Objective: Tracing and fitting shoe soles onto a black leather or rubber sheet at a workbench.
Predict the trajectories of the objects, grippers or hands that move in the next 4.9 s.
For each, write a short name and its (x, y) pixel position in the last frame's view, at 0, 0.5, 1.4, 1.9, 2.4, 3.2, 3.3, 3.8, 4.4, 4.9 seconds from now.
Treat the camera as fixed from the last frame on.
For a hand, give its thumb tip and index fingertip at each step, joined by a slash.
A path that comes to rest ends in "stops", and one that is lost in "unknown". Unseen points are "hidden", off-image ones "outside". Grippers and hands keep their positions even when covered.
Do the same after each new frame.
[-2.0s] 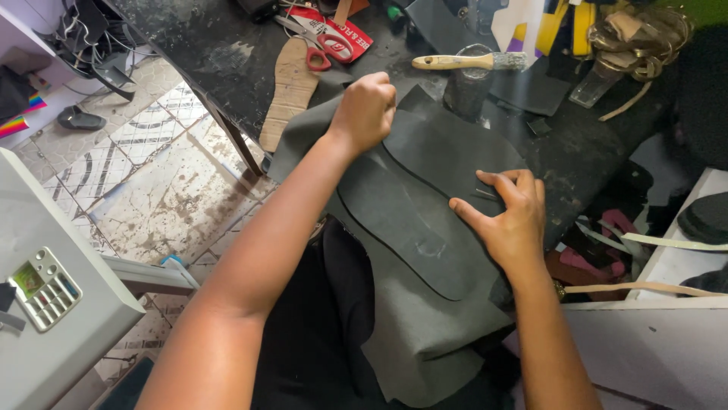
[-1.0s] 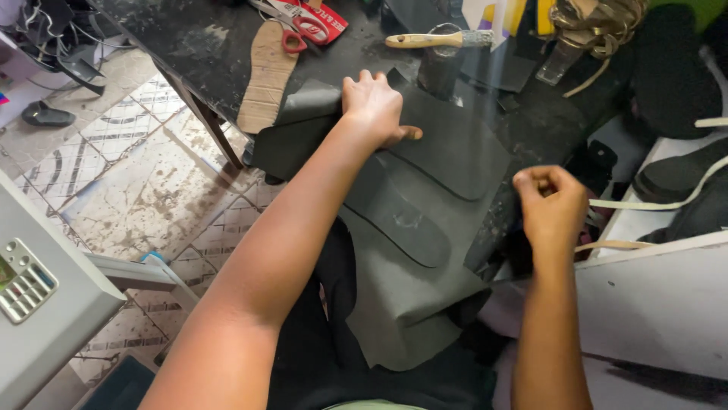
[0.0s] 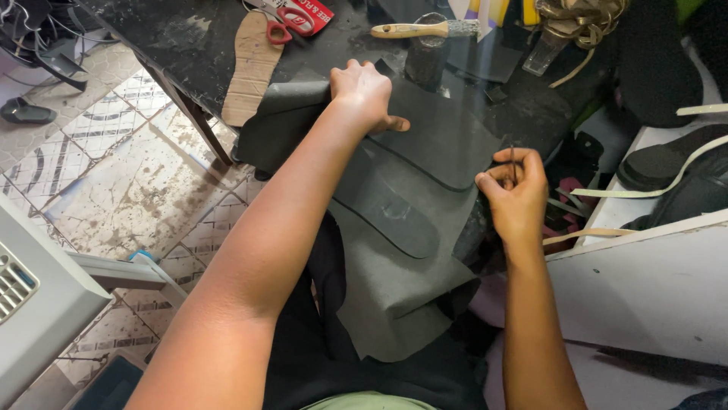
dark grey leather sheet: (373, 239) (374, 237) (373, 238) (372, 237) (374, 237) (372, 234) (372, 235) (369, 233) (365, 238) (358, 235)
thin silver marking pen: (513, 163) (461, 147) (476, 169) hidden hidden (482, 196) (482, 194) hidden hidden (444, 212)
left hand: (408, 133)/(372, 97) (408, 131)/(372, 96) (406, 131)/(370, 98) (405, 132)/(371, 96) (405, 131)/(367, 98) (342, 88)/(357, 85) (343, 91)/(357, 86) (335, 53)/(335, 40) (359, 190)/(352, 171) (326, 196)/(351, 170)
right hand: (479, 176)/(498, 158) (476, 172)/(477, 148) (468, 180)/(469, 170) (468, 187)/(489, 161) (470, 185)/(472, 180) (467, 185)/(477, 176) (468, 184)/(476, 175) (467, 186)/(475, 177) (464, 188)/(472, 180) (427, 185)/(431, 185)

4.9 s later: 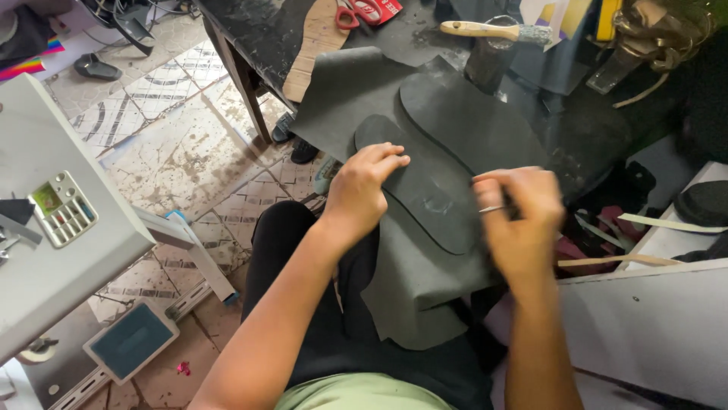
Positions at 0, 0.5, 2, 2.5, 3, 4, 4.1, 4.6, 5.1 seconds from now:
black shoe sole with scuff mark: (416, 187) (417, 183) (413, 190) (408, 196) (408, 196) (407, 186) (407, 185) (411, 175) (408, 174)
thin silver marking pen: (493, 210) (442, 229) (452, 224) (449, 223) (449, 224) (454, 225) (456, 226) (448, 229) (445, 229)
left hand: (375, 181)/(403, 160) (352, 154)/(383, 145) (396, 175)/(374, 135) (397, 173)/(390, 123) (398, 175)/(389, 114) (375, 153)/(386, 115) (360, 141)/(380, 112) (357, 157)/(357, 145) (355, 178)/(360, 174)
right hand: (480, 182)/(483, 182) (418, 227)/(442, 183) (441, 205)/(443, 188) (439, 204)/(441, 186) (442, 201)/(443, 185) (445, 201)/(445, 188) (446, 201)/(448, 187) (419, 220)/(432, 188) (419, 221)/(431, 189)

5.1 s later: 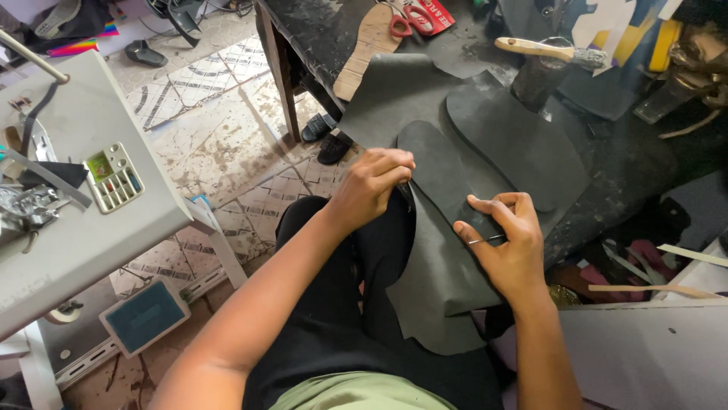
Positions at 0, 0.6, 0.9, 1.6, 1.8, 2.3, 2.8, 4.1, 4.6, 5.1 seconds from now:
dark grey leather sheet: (430, 219) (430, 219) (430, 219) (430, 219) (430, 219) (430, 219) (430, 219) (434, 216) (429, 208) (432, 200)
black shoe sole with scuff mark: (446, 182) (449, 179) (448, 179) (448, 180) (447, 178) (445, 178) (444, 179) (449, 181) (446, 177) (450, 167)
thin silver marking pen: (483, 239) (485, 237) (484, 237) (485, 239) (484, 235) (482, 235) (485, 231) (487, 206) (483, 207) (476, 196)
left hand: (398, 178)/(404, 175) (404, 167)/(410, 165) (413, 173)/(415, 151) (410, 161)/(421, 139) (416, 171)/(418, 151) (413, 226)/(410, 231) (420, 250)/(412, 262) (346, 110)/(345, 118) (391, 36)/(370, 68) (402, 28)/(399, 17)
right hand: (458, 228)/(474, 198) (456, 227)/(473, 196) (456, 227)/(474, 196) (457, 226)/(474, 197) (456, 224)/(473, 195) (450, 226)/(473, 198) (466, 213)/(472, 196) (482, 214)/(479, 187) (484, 212)/(481, 185) (482, 203)/(481, 174)

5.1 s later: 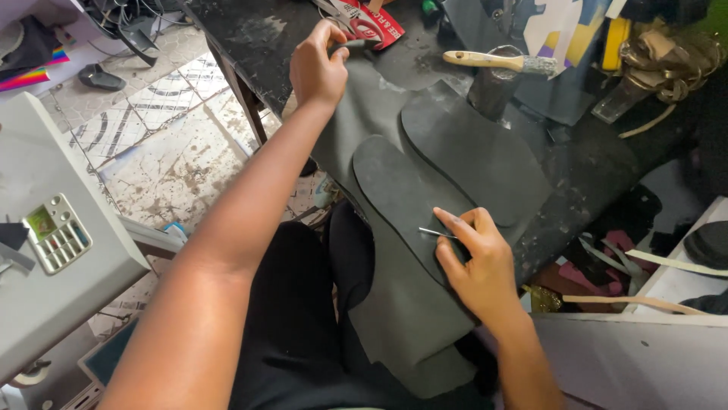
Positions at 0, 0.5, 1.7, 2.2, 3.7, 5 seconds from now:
black shoe sole with scuff mark: (404, 205) (393, 193) (407, 208) (402, 203) stops
thin silver marking pen: (436, 232) (425, 213) (432, 208) hidden hidden (548, 154)
wooden-handled paintbrush: (499, 61) (499, 61) (651, 54) (645, 135) (627, 133) (627, 133)
dark glue can: (493, 90) (493, 90) (598, 80) (631, 158) (606, 149) (606, 149)
left hand: (345, 50)/(339, 39) (349, 38)/(344, 25) (601, 92)/(625, 48) (624, 178)/(655, 124) (414, 132)/(412, 114) (427, 144)/(410, 120)
right hand: (442, 240)/(438, 209) (431, 229)/(428, 200) (438, 221)/(440, 195) (435, 226)/(440, 214) (597, 136)/(577, 119) (513, 157)/(515, 147)

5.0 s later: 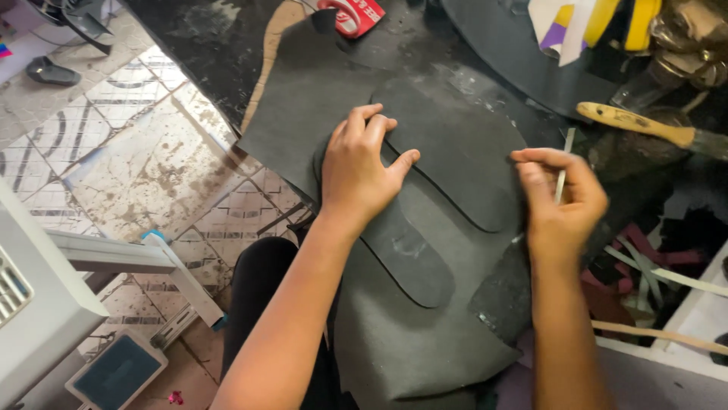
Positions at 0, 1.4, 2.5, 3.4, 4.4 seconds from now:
thin silver marking pen: (564, 165) (582, 170) (578, 168) (530, 165) (527, 164)
left hand: (412, 155)/(390, 126) (433, 173)/(389, 118) (438, 172)/(395, 124) (396, 95)/(387, 53) (394, 76)/(395, 72)
right hand: (519, 168)/(521, 155) (547, 165)/(550, 156) (542, 165)/(545, 155) (476, 193)/(491, 168) (476, 194)/(488, 168)

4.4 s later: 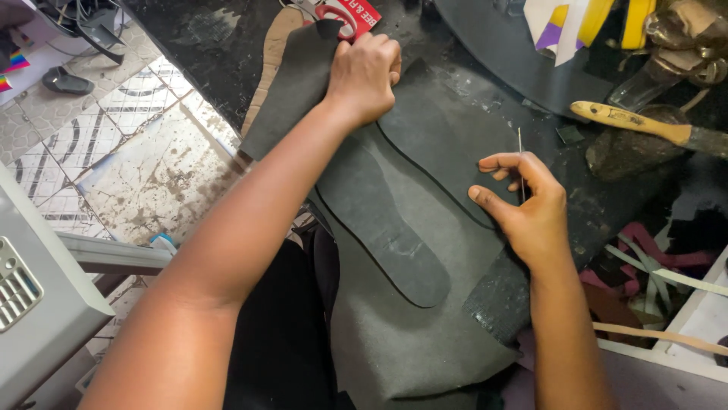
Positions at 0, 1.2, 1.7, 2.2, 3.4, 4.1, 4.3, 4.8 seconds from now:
thin silver marking pen: (521, 162) (524, 166) (521, 164) (520, 163) (557, 160) (590, 145) (567, 147) (510, 151)
left hand: (392, 78)/(392, 75) (365, 93)/(393, 83) (371, 90)/(387, 80) (371, 91)/(389, 55) (431, 184)/(417, 156) (412, 168)/(413, 152) (414, 167)/(414, 150) (359, 137)/(374, 110)
right hand: (471, 192)/(483, 167) (474, 194)/(485, 169) (471, 194)/(482, 167) (471, 193)/(482, 166) (518, 167)/(518, 157) (562, 158)/(549, 151) (537, 157)/(528, 152) (454, 198)/(479, 149)

